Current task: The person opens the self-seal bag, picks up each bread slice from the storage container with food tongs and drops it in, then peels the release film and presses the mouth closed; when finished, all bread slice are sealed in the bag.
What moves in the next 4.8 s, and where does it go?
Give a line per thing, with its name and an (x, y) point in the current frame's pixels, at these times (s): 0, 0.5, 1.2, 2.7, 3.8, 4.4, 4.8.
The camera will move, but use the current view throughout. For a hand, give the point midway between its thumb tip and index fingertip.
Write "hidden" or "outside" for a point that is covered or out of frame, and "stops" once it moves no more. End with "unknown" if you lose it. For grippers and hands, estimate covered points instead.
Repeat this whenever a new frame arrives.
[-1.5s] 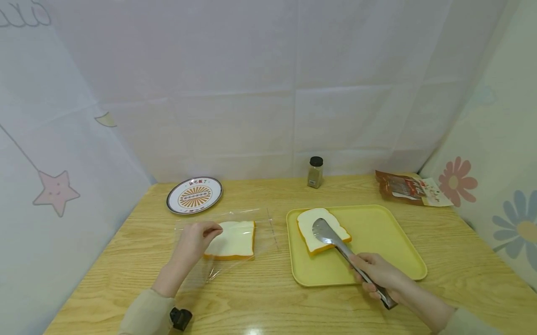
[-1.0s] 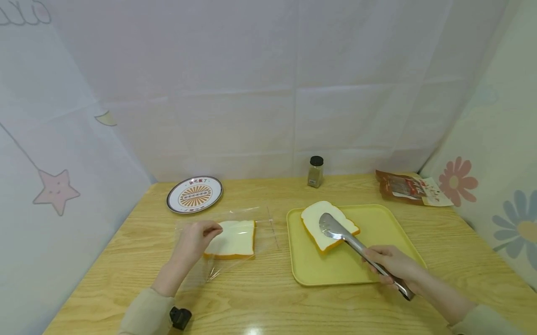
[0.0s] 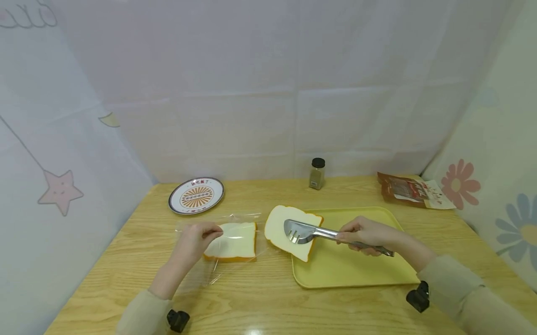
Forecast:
metal food tongs: (334, 236) (331, 242) (328, 242) (320, 243) (321, 239) (310, 239) (309, 240)
white bread slice with orange crust: (293, 233) (288, 245) (285, 246) (276, 250) (278, 246) (267, 246) (267, 248)
white bread slice with orange crust: (229, 242) (230, 246) (229, 247) (228, 251) (228, 252) (225, 255) (225, 256)
clear self-seal plastic bag: (227, 244) (224, 246) (223, 247) (219, 253) stops
right hand: (331, 241) (330, 246) (327, 246) (320, 247) (321, 241) (310, 242) (309, 243)

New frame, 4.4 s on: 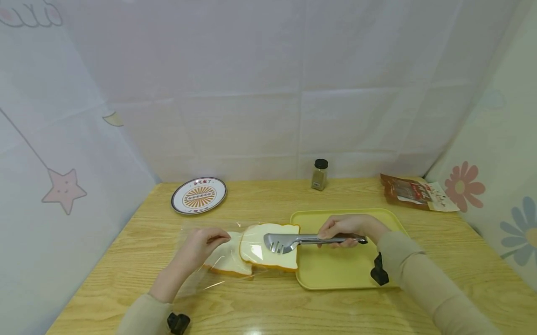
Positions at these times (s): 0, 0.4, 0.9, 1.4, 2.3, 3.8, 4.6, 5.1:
metal food tongs: (313, 240) (313, 241) (310, 239) (302, 238) (297, 238) (287, 237) (277, 240) (275, 241)
white bread slice with orange crust: (270, 247) (270, 248) (267, 246) (260, 245) (255, 246) (245, 245) (239, 247) (235, 249)
white bread slice with orange crust: (228, 255) (228, 257) (228, 257) (226, 262) (225, 262) (226, 268) (225, 272) (224, 273)
left hand: (223, 240) (223, 240) (226, 241) (225, 240) (228, 243) (231, 234) (232, 232) (235, 232)
right hand: (313, 243) (312, 244) (310, 241) (302, 242) (297, 241) (286, 241) (276, 244) (272, 245)

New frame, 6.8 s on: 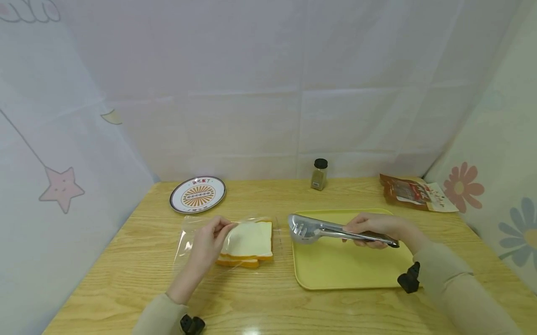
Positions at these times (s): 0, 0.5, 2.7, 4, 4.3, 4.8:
metal food tongs: (340, 232) (393, 234) (453, 253) stops
left hand: (227, 227) (227, 228) (229, 226) (233, 234) stops
right hand: (340, 237) (393, 243) (446, 243) (266, 279) (259, 273) (256, 267)

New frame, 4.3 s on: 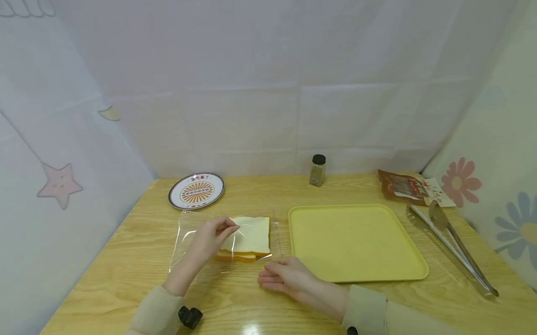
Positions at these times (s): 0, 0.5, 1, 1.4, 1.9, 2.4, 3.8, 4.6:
white bread slice with orange crust: (243, 236) (243, 236) (243, 236) (243, 236) (243, 236) (244, 237) (249, 206) (251, 225)
white bread slice with orange crust: (234, 257) (234, 257) (234, 257) (234, 257) (234, 257) (228, 261) (246, 187) (247, 200)
clear self-seal plastic bag: (227, 240) (227, 241) (228, 242) (229, 241) (231, 243) (232, 247) (247, 198) (247, 211)
left hand: (231, 229) (233, 231) (240, 214) (248, 206) (249, 217) (239, 213) (200, 173) (194, 175)
right hand: (258, 268) (255, 262) (255, 262) (255, 261) (253, 262) (264, 250) (280, 168) unknown

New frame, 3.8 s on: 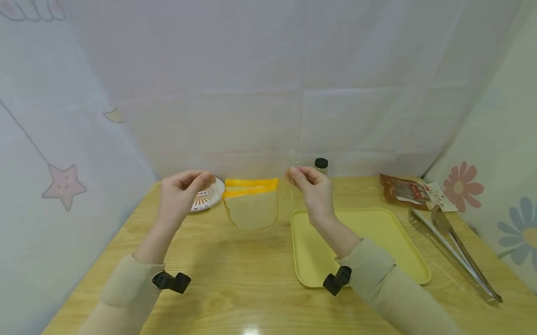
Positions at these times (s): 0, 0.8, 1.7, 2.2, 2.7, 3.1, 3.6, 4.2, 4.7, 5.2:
white bread slice with orange crust: (253, 208) (254, 227) (257, 241) (259, 242) (259, 244) (261, 246) stops
white bread slice with orange crust: (251, 189) (251, 202) (253, 217) (254, 219) (255, 222) (257, 225) stops
clear self-seal plastic bag: (250, 200) (251, 212) (253, 225) (254, 223) (255, 224) stops
thin translucent release film strip: hidden hidden hidden hidden hidden (257, 185) (257, 186) (258, 182) (278, 183) (282, 185)
left hand: (204, 175) (198, 177) (197, 197) (198, 197) (198, 194) (198, 193) (199, 195) stops

